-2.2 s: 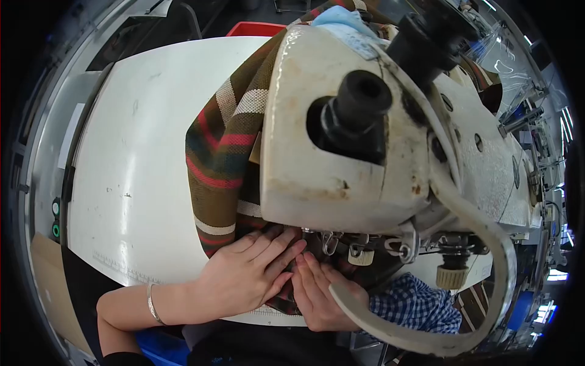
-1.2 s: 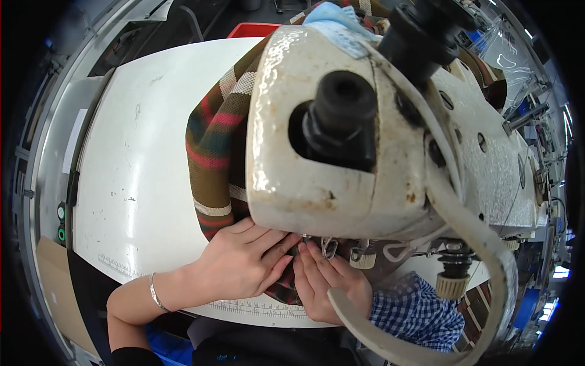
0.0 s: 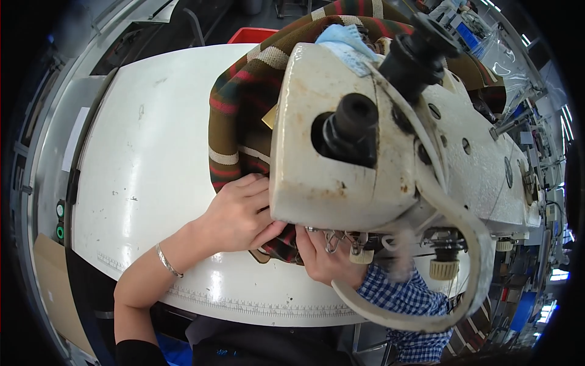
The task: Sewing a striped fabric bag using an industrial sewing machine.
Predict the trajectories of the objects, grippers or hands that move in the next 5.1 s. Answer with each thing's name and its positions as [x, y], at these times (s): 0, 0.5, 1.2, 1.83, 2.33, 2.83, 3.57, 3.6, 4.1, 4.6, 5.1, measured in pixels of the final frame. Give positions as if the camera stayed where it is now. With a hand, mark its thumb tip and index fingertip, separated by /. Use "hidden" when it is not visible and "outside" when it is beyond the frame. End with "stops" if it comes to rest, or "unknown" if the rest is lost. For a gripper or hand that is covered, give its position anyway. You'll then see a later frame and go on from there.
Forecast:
striped brown fabric bag: [249, 124] [264, 113] [253, 133] [219, 121] [193, 123] [197, 134] [216, 145] [217, 145] [228, 150] [226, 147] [226, 140]
left hand: [281, 222]/[277, 210] [271, 235]/[290, 217] [258, 292]/[271, 273] [273, 278]/[283, 272] [274, 281]/[290, 273] [266, 294]/[286, 282] [289, 281]/[294, 248] [288, 280]/[293, 247] [289, 271]/[296, 238] [287, 274]/[294, 243] [283, 265]/[291, 239]
right hand: [313, 233]/[306, 218] [370, 236]/[370, 212] [319, 293]/[313, 271] [321, 289]/[316, 277] [306, 291]/[306, 284] [308, 290]/[304, 276] [312, 284]/[304, 269] [311, 286]/[304, 269] [316, 289]/[307, 270] [314, 288]/[306, 270] [314, 280]/[307, 259]

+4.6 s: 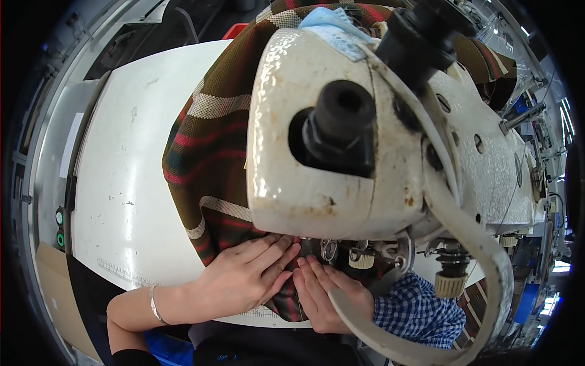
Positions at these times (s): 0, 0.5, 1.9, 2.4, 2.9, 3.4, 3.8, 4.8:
striped brown fabric bag: [219, 146] [220, 139] [247, 112] [296, 87] [296, 81] [269, 119] [252, 122] [193, 119]
left hand: [287, 275]/[293, 243] [282, 266]/[290, 239] [290, 222]/[286, 212] [310, 241]/[300, 204] [286, 266]/[291, 242] [266, 302]/[286, 295] [263, 306]/[266, 301] [265, 293]/[285, 280]
right hand: [315, 289]/[306, 270] [315, 280]/[307, 259] [334, 221]/[311, 209] [334, 237]/[322, 216] [376, 251]/[365, 229] [315, 297]/[322, 290] [338, 315]/[331, 321] [313, 316]/[308, 298]

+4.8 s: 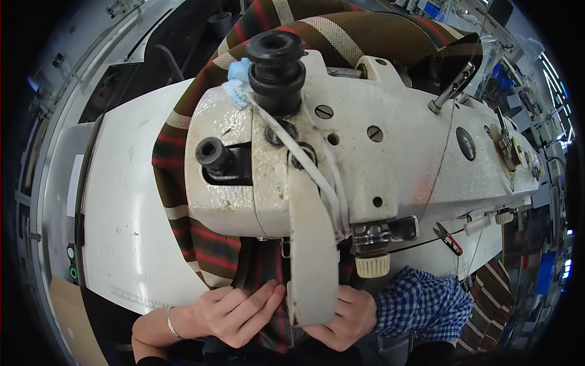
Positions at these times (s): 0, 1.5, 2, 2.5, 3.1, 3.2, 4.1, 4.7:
striped brown fabric bag: [178, 156] [180, 170] [176, 174] [192, 174] [198, 171] [197, 171] [217, 153] [227, 132]
left hand: [260, 301]/[275, 287] [267, 315]/[283, 304] [289, 305]/[289, 267] [284, 292]/[289, 260] [279, 283]/[280, 253] [279, 283]/[280, 254] [279, 259]/[273, 249] [274, 248]/[271, 237]
right hand: [306, 319]/[299, 302] [304, 310]/[297, 294] [303, 310]/[298, 293] [310, 305]/[300, 289] [307, 299]/[297, 283] [308, 295]/[299, 281] [307, 281]/[299, 265] [315, 253]/[299, 240]

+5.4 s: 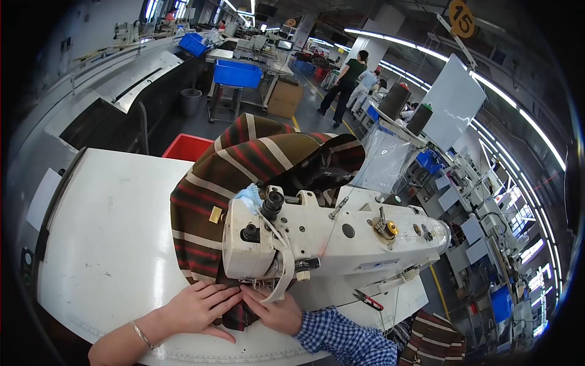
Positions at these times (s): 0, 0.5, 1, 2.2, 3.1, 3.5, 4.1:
striped brown fabric bag: [247, 174] [237, 179] [212, 202] [210, 177] [212, 174] [208, 167] [194, 193]
left hand: [235, 327]/[237, 297] [204, 330]/[202, 331] [228, 323]/[237, 316] [232, 327]/[239, 313] [231, 334]/[237, 325] [232, 346]/[236, 323] [230, 335]/[236, 314]
right hand: [257, 309]/[246, 295] [268, 329]/[260, 317] [262, 326]/[251, 316] [263, 337]/[254, 325] [259, 337]/[254, 330] [258, 350]/[249, 337] [253, 341]/[250, 332]

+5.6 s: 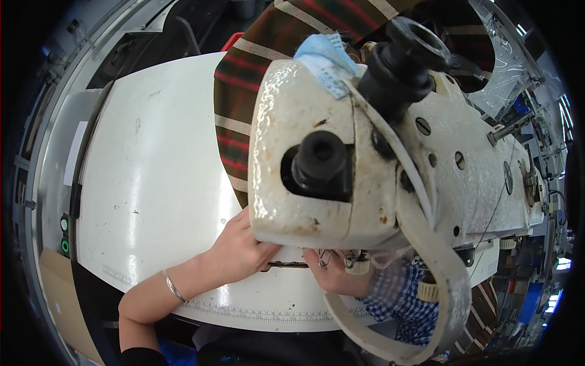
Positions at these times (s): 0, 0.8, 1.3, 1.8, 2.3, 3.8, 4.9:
striped brown fabric bag: [261, 55] [273, 38] [306, 27] [294, 22] [327, 24] [342, 38] [340, 41]
left hand: [272, 248]/[280, 237] [267, 262]/[284, 248] [263, 264]/[281, 247] [260, 246]/[272, 236] [262, 226]/[272, 221] [293, 188]/[302, 178] [309, 135]/[313, 121]
right hand: [323, 254]/[313, 241] [323, 277]/[313, 250] [332, 249]/[318, 241] [314, 267]/[305, 251] [327, 253]/[325, 236] [562, 178]/[563, 182] [505, 253]/[505, 246]

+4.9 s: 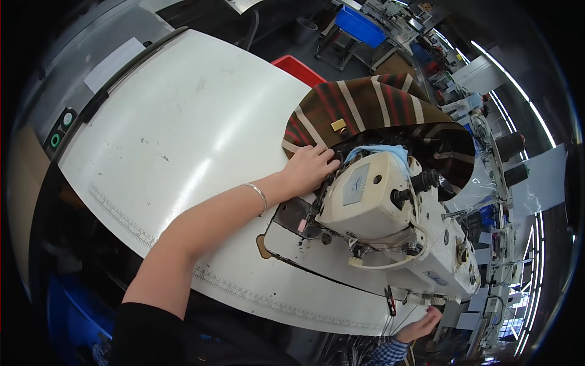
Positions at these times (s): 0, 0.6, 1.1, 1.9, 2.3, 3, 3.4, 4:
striped brown fabric bag: [379, 124] [381, 122] [251, 55] [208, 78] [199, 63] [123, 164] [128, 159] [127, 166]
red and black thread snips: [390, 301] [383, 301] [332, 284] [265, 191] [299, 232] [329, 269] stops
left hand: [323, 175]/[331, 166] [335, 173]/[340, 163] [263, 118]/[254, 118] [225, 146]/[217, 145] [211, 130]/[199, 133] [40, 114]/[57, 94] unknown
right hand: [434, 313]/[434, 309] [383, 303]/[387, 300] [320, 282]/[330, 279] [259, 193]/[275, 202] [291, 238]/[304, 235] [245, 220]/[267, 180] [255, 220]/[262, 190] [239, 228]/[244, 199]

